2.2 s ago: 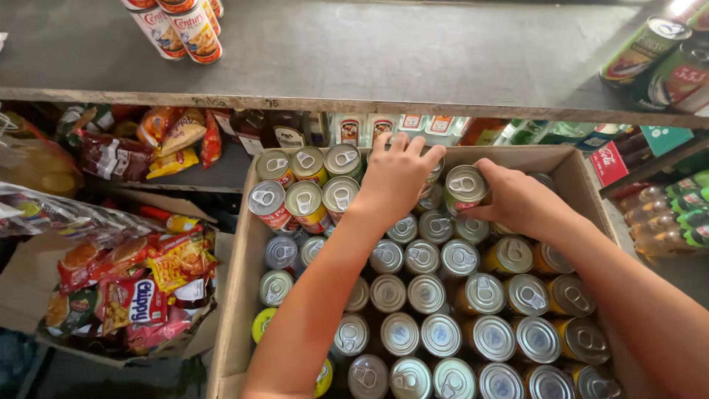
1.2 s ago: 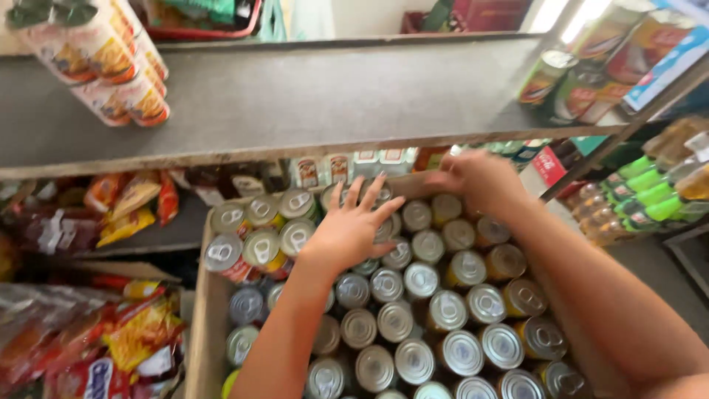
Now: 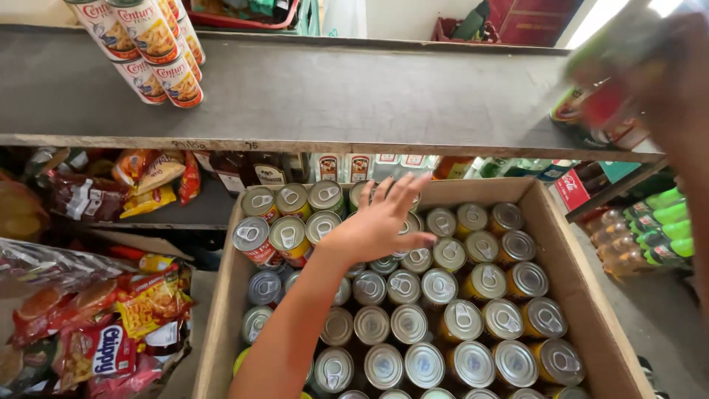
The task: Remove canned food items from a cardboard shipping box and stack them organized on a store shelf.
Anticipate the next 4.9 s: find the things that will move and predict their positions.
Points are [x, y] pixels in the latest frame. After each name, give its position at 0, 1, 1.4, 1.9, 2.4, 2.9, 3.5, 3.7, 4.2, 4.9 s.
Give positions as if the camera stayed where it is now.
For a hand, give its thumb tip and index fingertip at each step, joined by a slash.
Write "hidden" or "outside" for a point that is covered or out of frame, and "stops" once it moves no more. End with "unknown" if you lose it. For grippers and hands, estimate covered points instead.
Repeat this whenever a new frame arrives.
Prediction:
green-label small can: [604, 55] [442, 200] [451, 197] stops
red and yellow 555 can: [613, 102] [471, 220] [439, 236] [470, 237] stops
dark green 555 can: [617, 110] [617, 110] [617, 110] [617, 110] [617, 110] [617, 110] [669, 102] [667, 102] [516, 212] [471, 194]
red and yellow 555 can: [655, 114] [655, 114] [655, 114] [655, 114] [655, 114] [665, 99] [678, 117] [680, 97] [653, 87] [537, 200]
left hand: [434, 243]/[428, 175] [439, 216]/[436, 172] [436, 209]/[435, 176] [455, 217]/[452, 179] [532, 198]/[520, 159] [647, 131]/[662, 83] [629, 127]/[674, 94] [647, 130]/[695, 75] [518, 226]/[528, 185] [467, 208]/[487, 182]
right hand: [581, 91]/[626, 60] [461, 246]/[487, 201] [444, 254]/[459, 222] [489, 240]/[492, 221] [669, 80]/[703, 65] [659, 98]/[694, 74] [645, 102]/[692, 89] [650, 101]/[708, 86] [626, 98]/[697, 69] [516, 213]/[574, 174]

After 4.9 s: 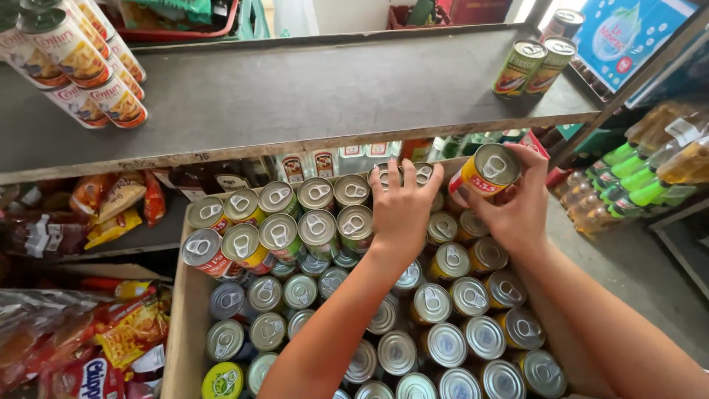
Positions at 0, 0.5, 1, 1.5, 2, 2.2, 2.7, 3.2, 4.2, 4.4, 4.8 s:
red and yellow 555 can: [483, 176] [447, 217] [435, 216] stops
light green sardine can: [518, 68] [518, 68] [518, 68] [518, 68] [547, 58] [530, 65] [497, 136] [464, 165] stops
light green sardine can: [549, 65] [549, 65] [549, 65] [549, 65] [570, 64] [564, 64] [575, 35] [559, 92] [471, 207] stops
blue and red small can: [564, 25] [564, 25] [564, 25] [564, 25] [564, 25] [564, 25] [564, 25] [564, 25] [564, 25] [584, 44] [576, 43]
left hand: [422, 192]/[438, 165] [413, 238]/[410, 161] [439, 228]/[433, 169] [503, 165]/[498, 113] [560, 75]/[558, 25] [548, 72]/[547, 38] [525, 142]/[518, 100] [476, 176]/[477, 140] [497, 157]/[488, 104] [456, 115]/[442, 58] [434, 123]/[425, 60]
right hand: [464, 190]/[509, 148] [446, 237]/[456, 183] [459, 227]/[451, 169] [576, 83]/[608, 37] [550, 72]/[602, 46] [550, 73]/[594, 50] [568, 41]/[611, 18] [552, 101]/[586, 37] [571, 37]/outside [573, 43]/[598, 11] [580, 48]/[580, 26]

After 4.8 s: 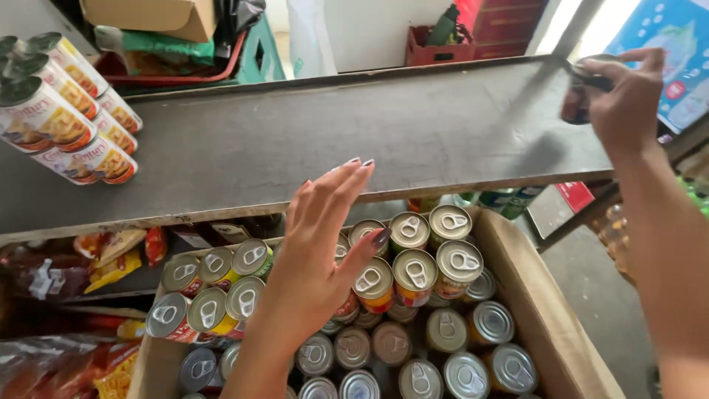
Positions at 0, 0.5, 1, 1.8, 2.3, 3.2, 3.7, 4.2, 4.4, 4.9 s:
blue and red small can: [585, 91] [527, 250] [523, 292] [490, 277] [488, 278] stops
yellow Argentina corned beef can: [420, 379] [420, 379] [420, 379] [420, 379] [420, 379] [420, 379] outside [442, 383] outside [336, 293]
left hand: [382, 239]/[367, 167] [478, 319]/[483, 263] [452, 317]/[471, 273] [388, 361]/[364, 292] [315, 393]/[338, 275] outside outside outside outside outside/[260, 349]
right hand: [590, 95]/[589, 72] [533, 239]/[537, 200] [530, 310]/[527, 237] [492, 291]/[493, 246] [401, 344]/[403, 284] outside outside outside/[431, 385] outside outside/[406, 376]

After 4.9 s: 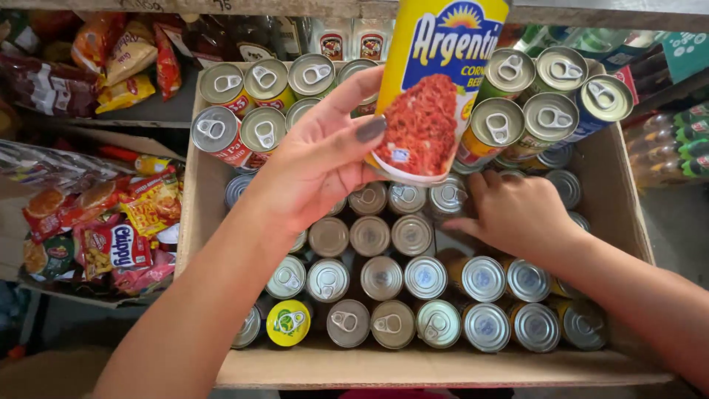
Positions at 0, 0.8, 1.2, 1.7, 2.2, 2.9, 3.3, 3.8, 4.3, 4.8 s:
yellow Argentina corned beef can: [435, 83] [436, 97] [448, 131] [449, 139] [451, 140] [490, 109] outside outside outside outside
yellow Argentina corned beef can: hidden [427, 219] [439, 225] [439, 228] [444, 229] [460, 184] [457, 73] outside outside outside
left hand: [375, 128]/[399, 74] [428, 155]/[415, 51] [439, 178]/[435, 92] [444, 186]/[443, 106] [442, 187]/[448, 104] [483, 167]/[488, 59] [472, 34]/outside [376, 5]/outside outside outside
right hand: [447, 224]/[484, 185] [463, 230]/[450, 167] [462, 212]/[449, 170] [457, 215]/[445, 173] [462, 215]/[443, 169] [478, 186]/[469, 139] [498, 73]/[499, 20] outside outside outside

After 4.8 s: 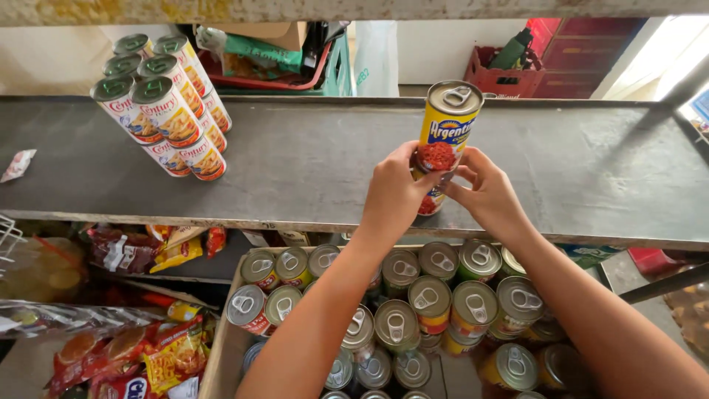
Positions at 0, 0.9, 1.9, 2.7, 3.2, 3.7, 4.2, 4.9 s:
yellow Argentina corned beef can: [446, 126] [454, 133] hidden hidden hidden [417, 183] stops
yellow Argentina corned beef can: [428, 193] [435, 197] hidden hidden hidden [405, 235] stops
yellow Argentina meat loaf can: outside outside outside outside outside [547, 326] [472, 333] [506, 304]
yellow-orange Argentina loaf can: hidden hidden hidden outside outside outside [388, 380] [397, 367]
left hand: [441, 171]/[427, 147] [437, 202]/[417, 152] outside outside outside outside/[350, 319] outside/[373, 311] outside/[397, 330]
right hand: [440, 184]/[442, 156] [438, 201]/[450, 167] outside outside outside [599, 353]/[613, 314] [474, 344]/[485, 288] [473, 361]/[486, 288]

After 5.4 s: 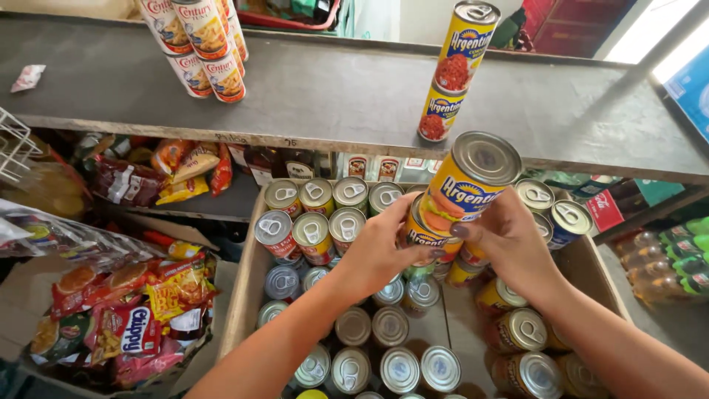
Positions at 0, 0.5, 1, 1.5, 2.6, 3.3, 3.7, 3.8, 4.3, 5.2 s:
yellow Argentina meat loaf can: [470, 182] [456, 176] [457, 180] [457, 180] [467, 209] [585, 53] [517, 51] [508, 52] [509, 49] [506, 56]
yellow-orange Argentina loaf can: [428, 231] [431, 236] [430, 236] [426, 241] [429, 257] [503, 130] [482, 114] [478, 114] [475, 115] [476, 124]
left hand: [436, 255]/[432, 195] [435, 255]/[429, 203] [433, 257]/[427, 200] [436, 240]/[426, 198] [425, 248]/[430, 212] [404, 205]/[405, 177] [392, 189]/[393, 163] [393, 187]/[394, 161] [391, 187]/[391, 161] [269, 239]/[214, 201]
right hand: [457, 227]/[462, 186] [456, 218]/[450, 181] [458, 219]/[452, 185] [452, 232]/[447, 194] [450, 263]/[449, 224] [532, 125]/[542, 92] [495, 102]/[499, 70] [490, 104]/[493, 73] [491, 100]/[490, 68] [609, 329]/[625, 306]

